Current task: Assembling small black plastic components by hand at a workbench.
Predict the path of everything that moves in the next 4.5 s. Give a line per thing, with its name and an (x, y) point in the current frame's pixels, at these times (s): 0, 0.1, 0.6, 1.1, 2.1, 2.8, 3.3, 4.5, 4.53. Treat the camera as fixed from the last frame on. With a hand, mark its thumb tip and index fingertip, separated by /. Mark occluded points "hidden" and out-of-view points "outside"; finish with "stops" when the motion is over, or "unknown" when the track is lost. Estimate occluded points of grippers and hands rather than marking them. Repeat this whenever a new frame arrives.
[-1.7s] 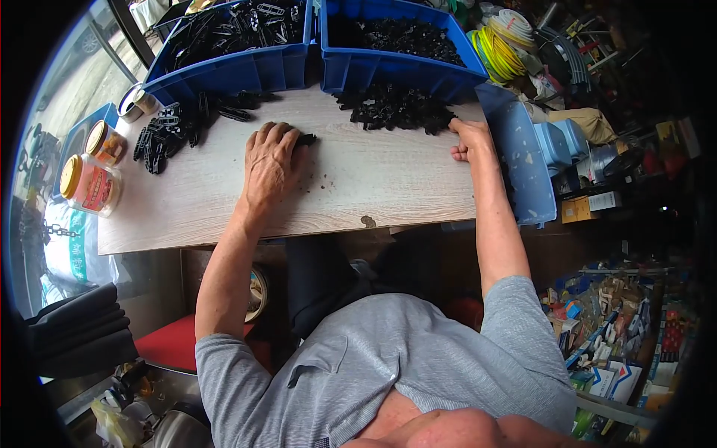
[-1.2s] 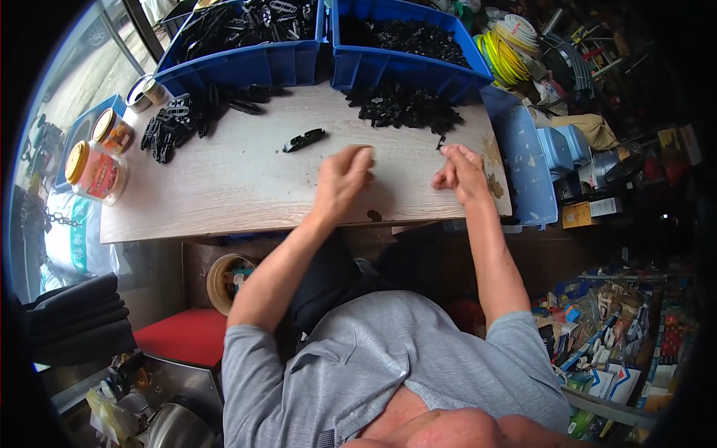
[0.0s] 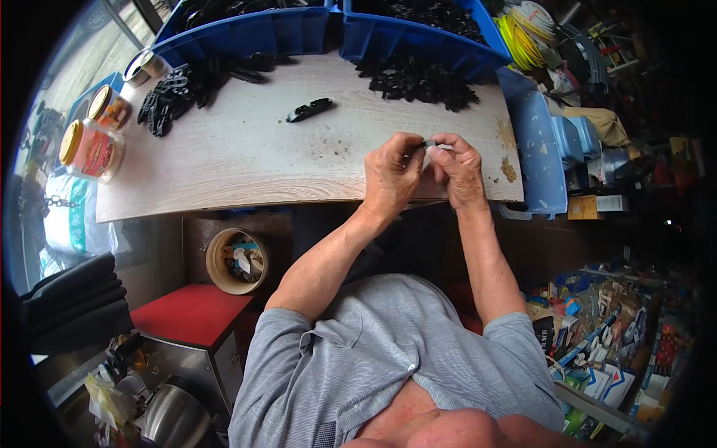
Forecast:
long black plastic clip body: (310, 110) (310, 110) (314, 109) (351, 120) (409, 152) (410, 154) (415, 158) hidden hidden
long black plastic clip body: (249, 76) (249, 76) (249, 76) (249, 76) (249, 76) (249, 76) (249, 76) (303, 94) (304, 95)
left hand: (420, 149)/(418, 142) (421, 150)/(418, 142) (311, 115)/(303, 101) (365, 141)/(355, 132) (414, 157)/(413, 148) (411, 144)/(408, 147) (405, 150)/(403, 149) (303, 104)/(305, 85) (304, 104)/(306, 86)
right hand: (431, 150)/(431, 141) (432, 148)/(431, 141) (437, 142)/(434, 141) (439, 141)/(436, 139) (430, 150)/(428, 144) (427, 150)/(426, 146) (430, 148)/(433, 167) (462, 99)/(464, 105) (461, 99)/(463, 104)

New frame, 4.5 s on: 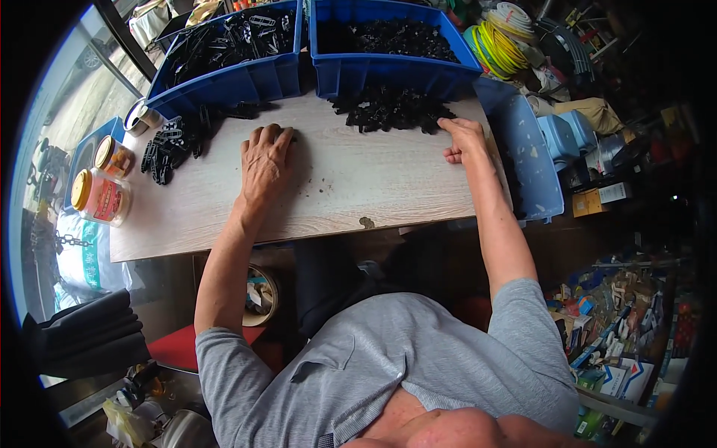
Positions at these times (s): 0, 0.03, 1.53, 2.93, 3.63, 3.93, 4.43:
long black plastic clip body: (288, 137) (288, 137) (281, 149) (294, 148) (317, 134) (312, 143) (393, 180)
small black plastic insert: hidden hidden (436, 161) (428, 167) (428, 165) (419, 163) (402, 174)
left hand: (289, 145)/(289, 128) (290, 145)/(289, 128) (426, 160)/(428, 152) (314, 155)/(300, 155) (315, 146)/(309, 141) (311, 155)/(307, 144) (393, 186)/(392, 176)
right hand: (441, 118)/(444, 123) (440, 118)/(444, 123) (444, 159)/(441, 166) (439, 163)/(438, 164) (440, 161)/(440, 164) (431, 160)/(430, 164) (411, 172)/(409, 169)

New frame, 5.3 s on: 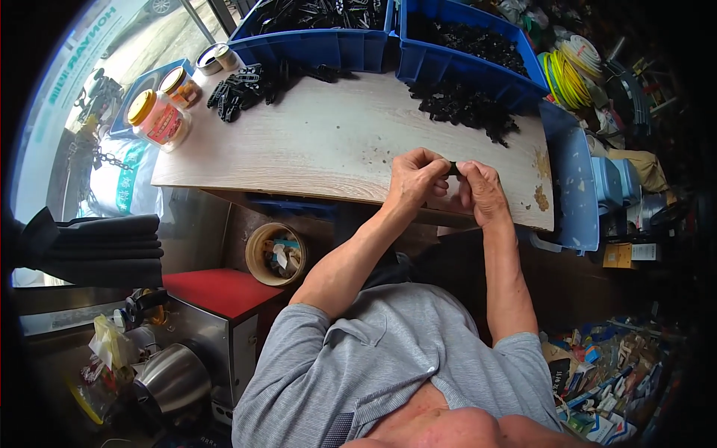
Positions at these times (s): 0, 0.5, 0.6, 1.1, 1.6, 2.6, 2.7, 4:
long black plastic clip body: (450, 168) (468, 169) (473, 161) hidden hidden hidden hidden hidden
long black plastic clip body: hidden hidden hidden (353, 98) (374, 119) (370, 118) (370, 118) (440, 164)
small black plastic insert: hidden hidden hidden hidden (503, 144) (453, 157) (453, 158) (449, 162)
left hand: (444, 159)/(443, 164) (353, 82)/(353, 68) (317, 75)/(317, 65) (341, 112)/(347, 104) (378, 142)/(382, 134) (447, 149)/(451, 153) (448, 150)/(451, 154) (438, 170)/(441, 164)
right hand: (459, 163)/(459, 178) (486, 167)/(486, 186) (494, 162)/(488, 184) (536, 156)/(533, 162) (505, 145)/(507, 147) (463, 158)/(460, 157) (462, 159)/(460, 157) (458, 162)/(458, 159)

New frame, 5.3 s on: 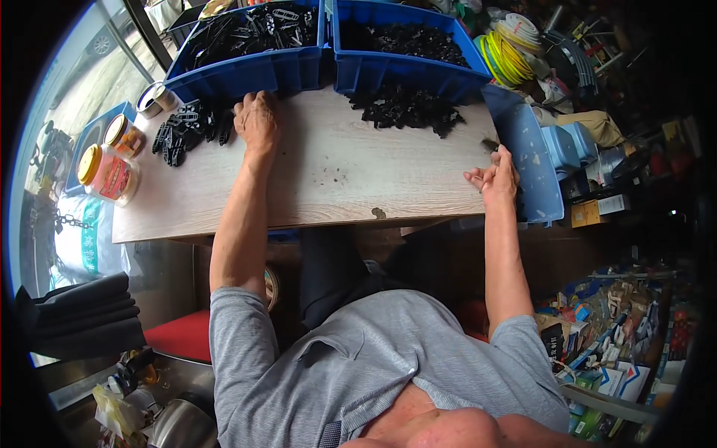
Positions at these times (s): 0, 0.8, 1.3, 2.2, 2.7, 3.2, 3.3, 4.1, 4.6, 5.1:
long black plastic clip body: (267, 101) (323, 133) (323, 135) (323, 135) (360, 151) (388, 165) (385, 165) (398, 166) hidden hidden
long black plastic clip body: (225, 127) (225, 127) (225, 127) (225, 127) (225, 127) (225, 127) (225, 127) (225, 127) (256, 121) (303, 136)
small black plastic insert: hidden hidden (461, 126) (398, 166) (401, 152) (397, 161) (394, 160) hidden hidden hidden
left hand: (273, 98)/(268, 95) (318, 136)/(312, 124) (318, 127)/(316, 123) (374, 154)/(367, 142) (356, 159)/(353, 145) (391, 169)/(393, 162) (389, 167)/(391, 162) (361, 155)/(353, 149) (253, 138)/(253, 116) (299, 144)/(295, 131)
right hand: (499, 145)/(489, 155) (456, 113)/(458, 116) (462, 123)/(463, 127) (408, 162)/(409, 162) (415, 151)/(414, 152) (404, 157)/(405, 153) (402, 158)/(403, 154) (413, 157)/(420, 176) (493, 141)/(488, 150) (459, 120)/(464, 131)

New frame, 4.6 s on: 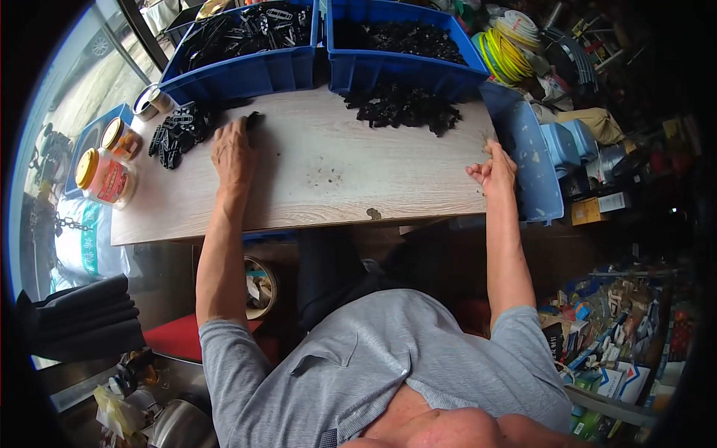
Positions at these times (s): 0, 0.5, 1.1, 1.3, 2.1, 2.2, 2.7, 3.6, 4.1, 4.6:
long black plastic clip body: (251, 122) (298, 136) (293, 143) (293, 143) (293, 143) (293, 143) (352, 158) (379, 169) (386, 172) hidden
long black plastic clip body: (235, 104) (235, 104) (235, 104) (235, 104) (235, 104) (235, 104) (235, 104) (235, 104) (235, 104) (253, 104)
small black plastic insert: hidden (456, 121) (440, 139) (411, 146) (405, 165) (404, 166) (396, 153) hidden hidden hidden
left hand: (249, 139)/(248, 116) (294, 145)/(290, 132) (375, 150)/(378, 148) (403, 147)/(409, 149) (388, 158)/(386, 156) (348, 147)/(338, 136) (355, 166)/(351, 155) (380, 162)/(382, 166) (367, 161)/(361, 152) (255, 111)/(256, 95)
right hand: (491, 139)/(486, 148) (456, 118)/(462, 129) (442, 137)/(442, 140) (418, 152)/(416, 154) (411, 163)/(410, 159) (412, 161)/(411, 159) (406, 153)/(404, 150) (397, 159)/(396, 156) (402, 161)/(410, 177) (502, 138)/(494, 148)

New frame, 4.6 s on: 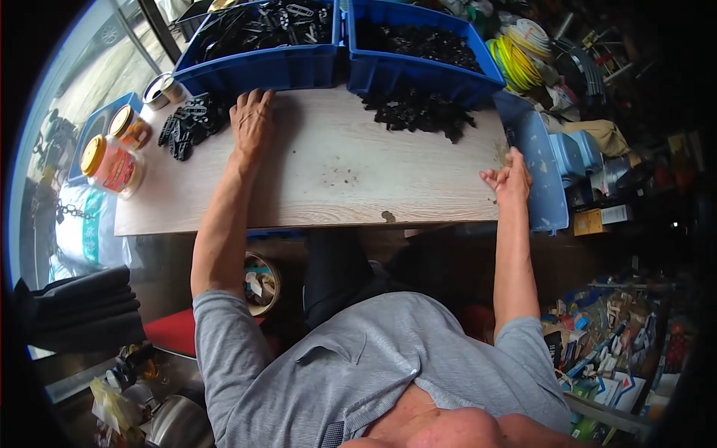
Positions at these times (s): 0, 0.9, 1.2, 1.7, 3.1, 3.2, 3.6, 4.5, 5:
long black plastic clip body: (264, 101) (298, 116) (303, 121) (311, 145) (384, 172) (386, 175) (384, 175) (390, 181) (392, 176)
small black plastic insert: hidden hidden (472, 126) (459, 147) (395, 164) (395, 168) hidden hidden hidden
left hand: (265, 108)/(267, 92) (295, 124)/(298, 111) (305, 137)/(302, 117) (331, 137)/(328, 130) (390, 178)/(387, 167) (398, 182)/(395, 172) (393, 174)/(393, 173) (303, 143)/(294, 130) (232, 137)/(228, 121)
right hand: (512, 147)/(503, 156) (466, 124)/(469, 125) (472, 128)/(474, 130) (465, 152)/(467, 156) (408, 163)/(405, 159) (407, 166)/(405, 163) (402, 169)/(402, 164) (410, 168)/(420, 187) (411, 167)/(421, 185)

